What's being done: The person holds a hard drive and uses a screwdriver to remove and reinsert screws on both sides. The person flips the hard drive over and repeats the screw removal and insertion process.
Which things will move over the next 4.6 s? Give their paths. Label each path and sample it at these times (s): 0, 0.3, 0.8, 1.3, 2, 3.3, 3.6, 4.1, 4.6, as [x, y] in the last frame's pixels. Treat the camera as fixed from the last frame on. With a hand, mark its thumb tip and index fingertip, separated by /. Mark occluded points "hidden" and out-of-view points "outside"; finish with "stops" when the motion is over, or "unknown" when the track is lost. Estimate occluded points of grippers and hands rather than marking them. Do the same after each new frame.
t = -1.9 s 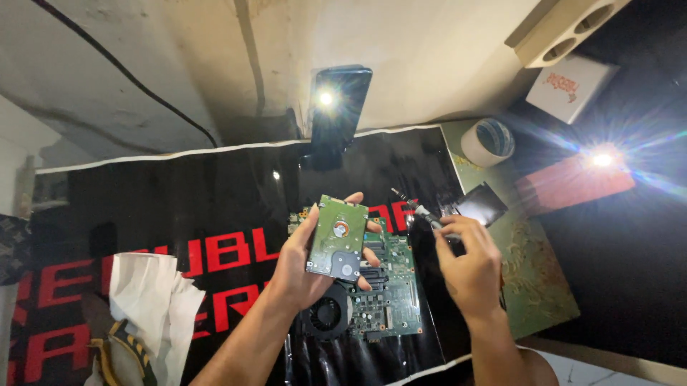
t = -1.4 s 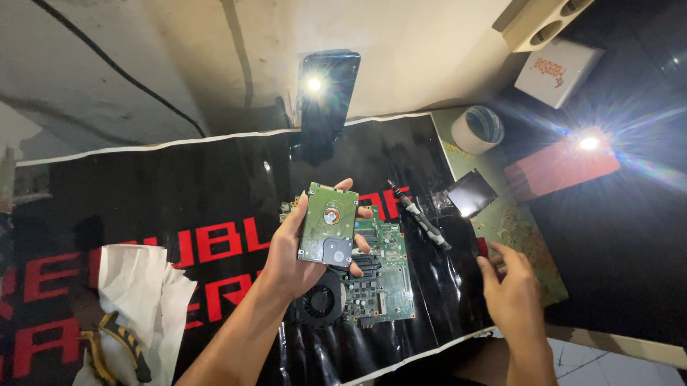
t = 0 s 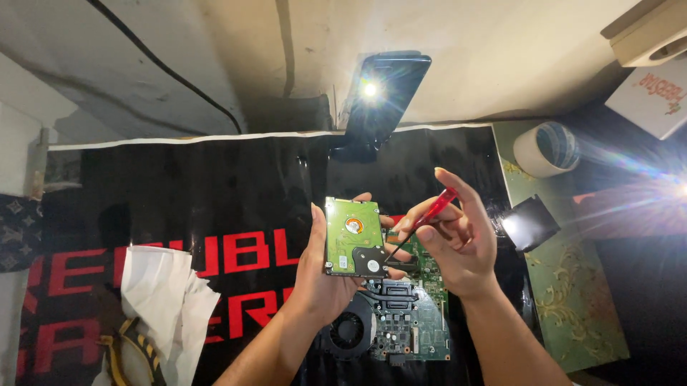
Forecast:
laptop hard drive: [354, 237] [357, 240] [357, 238] [348, 217] [357, 224] [364, 232] [366, 233] [367, 231] [374, 234]
small red screwdriver: [426, 218] [422, 219] [410, 215] [419, 192] [413, 195] [443, 168] [435, 180] [420, 185] [417, 189]
left hand: [314, 208]/[371, 198] [322, 210]/[373, 197] [321, 210]/[367, 193] [313, 188]/[356, 181] [325, 193]/[371, 185] [327, 195]/[378, 186] stops
right hand: [423, 231]/[440, 173] [416, 234]/[433, 175] [404, 226]/[422, 175] [414, 196]/[435, 166] [408, 199]/[429, 179] [437, 176]/[464, 119] [432, 182]/[453, 140] [414, 192]/[434, 161] [410, 196]/[432, 157]

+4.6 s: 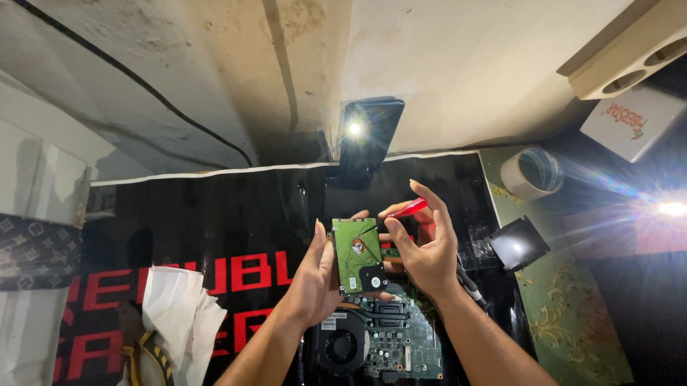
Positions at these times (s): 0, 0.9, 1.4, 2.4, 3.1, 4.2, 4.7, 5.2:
left hand: [320, 222]/[369, 212] [325, 230]/[371, 213] [342, 234]/[367, 211] stops
right hand: [391, 221]/[410, 185] [390, 233]/[411, 197] [395, 228]/[422, 193] [395, 232]/[419, 197] [393, 235]/[416, 202] [393, 238]/[411, 209] [404, 230]/[422, 200] [405, 230]/[423, 201]

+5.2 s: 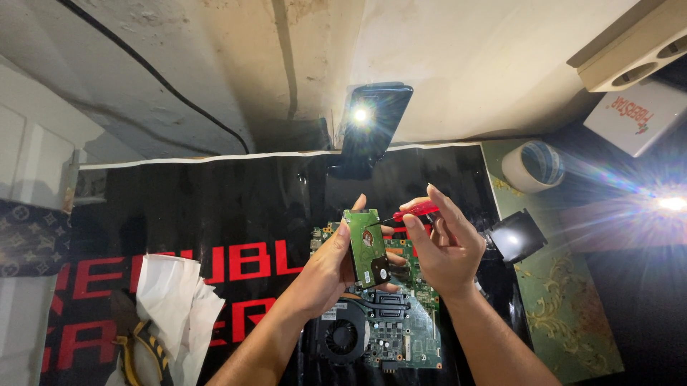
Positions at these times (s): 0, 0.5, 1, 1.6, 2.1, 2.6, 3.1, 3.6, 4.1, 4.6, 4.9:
laptop hard drive: [367, 248] [368, 248] [367, 248] [368, 250] [370, 250] [369, 250] [370, 250] [369, 259] [369, 274] stops
small red screwdriver: [406, 214] [406, 213] [407, 214] [408, 216] [409, 217] [409, 218] [409, 217] [451, 208] [439, 220] [429, 224] [426, 225]
left hand: [346, 224]/[365, 196] [346, 222]/[365, 197] [347, 225]/[366, 197] [348, 225]/[367, 197] [349, 225]/[367, 197] [349, 225]/[368, 197] [349, 224]/[368, 197] [344, 226]/[386, 209] [349, 233]/[405, 229] [350, 235]/[407, 235] [352, 234]/[406, 235]
right hand: [409, 221]/[429, 190] [410, 221]/[430, 190] [414, 213]/[424, 194] [415, 217]/[429, 192] [417, 219]/[432, 193] [419, 219]/[431, 197] [419, 221]/[429, 200] [465, 204]/[477, 173] [449, 214]/[466, 183] [435, 222]/[454, 190] [434, 223]/[451, 191]

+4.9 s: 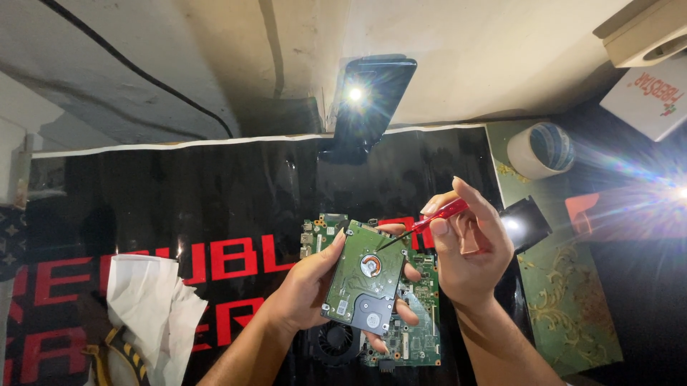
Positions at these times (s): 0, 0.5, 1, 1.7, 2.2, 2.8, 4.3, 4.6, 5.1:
laptop hard drive: [365, 278] [373, 260] [373, 260] [373, 260] [373, 261] [348, 276] [348, 293] [350, 293] [339, 285]
small red screwdriver: [428, 222] [418, 228] [412, 231] [413, 231] [414, 214] [477, 223] [364, 351] [365, 352] [453, 352]
left hand: [345, 232]/[405, 231] [345, 227]/[392, 211] [349, 230]/[388, 211] [352, 229]/[386, 213] [350, 231]/[386, 210] [340, 241]/[359, 233] [326, 249]/[395, 239] [329, 248]/[396, 240] [306, 241]/[378, 225]
right hand: [437, 220]/[457, 184] [429, 232]/[450, 205] [423, 234]/[442, 207] [423, 236]/[435, 213] [431, 215]/[446, 176] [494, 247]/[517, 247] [357, 376]/[356, 358] [358, 380]/[356, 359] [428, 348]/[427, 338]

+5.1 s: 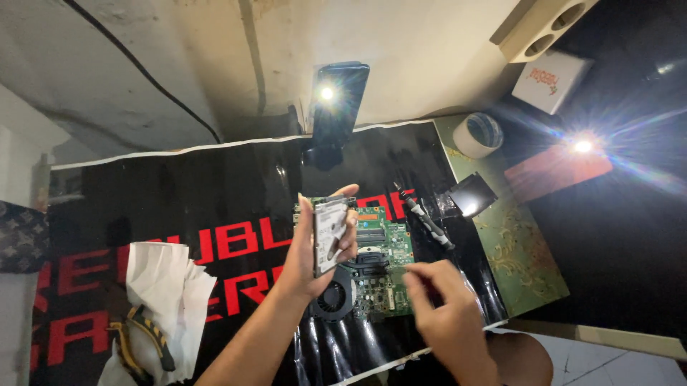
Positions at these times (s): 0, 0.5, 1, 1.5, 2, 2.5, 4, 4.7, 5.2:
laptop hard drive: [332, 235] [322, 228] [322, 231] [324, 233] [325, 233] [294, 209] [258, 197] [308, 213] [294, 215]
black and gray screwdriver: [425, 219] [426, 214] [437, 210] [471, 254] [467, 253] [461, 250] [462, 247] [466, 258] [463, 256]
small red screwdriver: [429, 287] [438, 280] [445, 274] stops
left hand: [303, 199]/[357, 187] [286, 193]/[345, 180] [287, 195]/[346, 182] [290, 195]/[352, 185] [291, 196]/[352, 185] [261, 174]/[308, 174] [219, 173]/[263, 166] [259, 191]/[314, 172] [248, 191]/[304, 170]
right hand: [408, 278]/[407, 273] [422, 219]/[429, 212] [427, 204]/[427, 200] [462, 246]/[462, 249] [448, 244]/[453, 246] [446, 244]/[450, 242] [442, 242]/[450, 242] [464, 251]/[460, 240] [444, 250]/[451, 250]

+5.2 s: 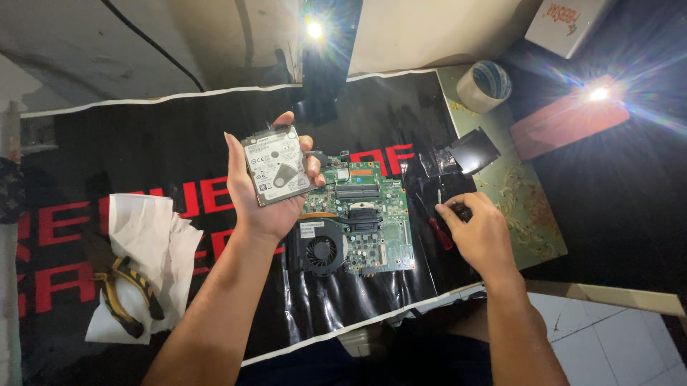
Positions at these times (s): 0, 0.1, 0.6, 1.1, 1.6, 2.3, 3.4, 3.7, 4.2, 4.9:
laptop hard drive: [277, 164] [276, 165] [268, 178] [304, 221] [305, 204] [305, 216] [275, 191] [270, 185] [304, 192] [309, 196]
black and gray screwdriver: [458, 211] [457, 212] [455, 197] [391, 167] [367, 155] [358, 171] [481, 229] [488, 222] [391, 268] [388, 264]
left hand: [225, 137]/[287, 115] [224, 132]/[286, 114] [224, 132]/[283, 127] [341, 168]/[350, 173] [324, 153]/[323, 162] [336, 165]/[333, 167] [258, 138]/[303, 147] [234, 138]/[272, 159] [284, 142]/[324, 161] [275, 136]/[358, 152]
right hand: [440, 207]/[447, 207] [439, 205]/[447, 207] [439, 199]/[442, 198] [363, 173]/[357, 166] [354, 160]/[339, 150] [349, 177]/[337, 161] [484, 191]/[482, 245] [474, 224]/[463, 210] [384, 283]/[383, 259] [386, 279]/[381, 254]

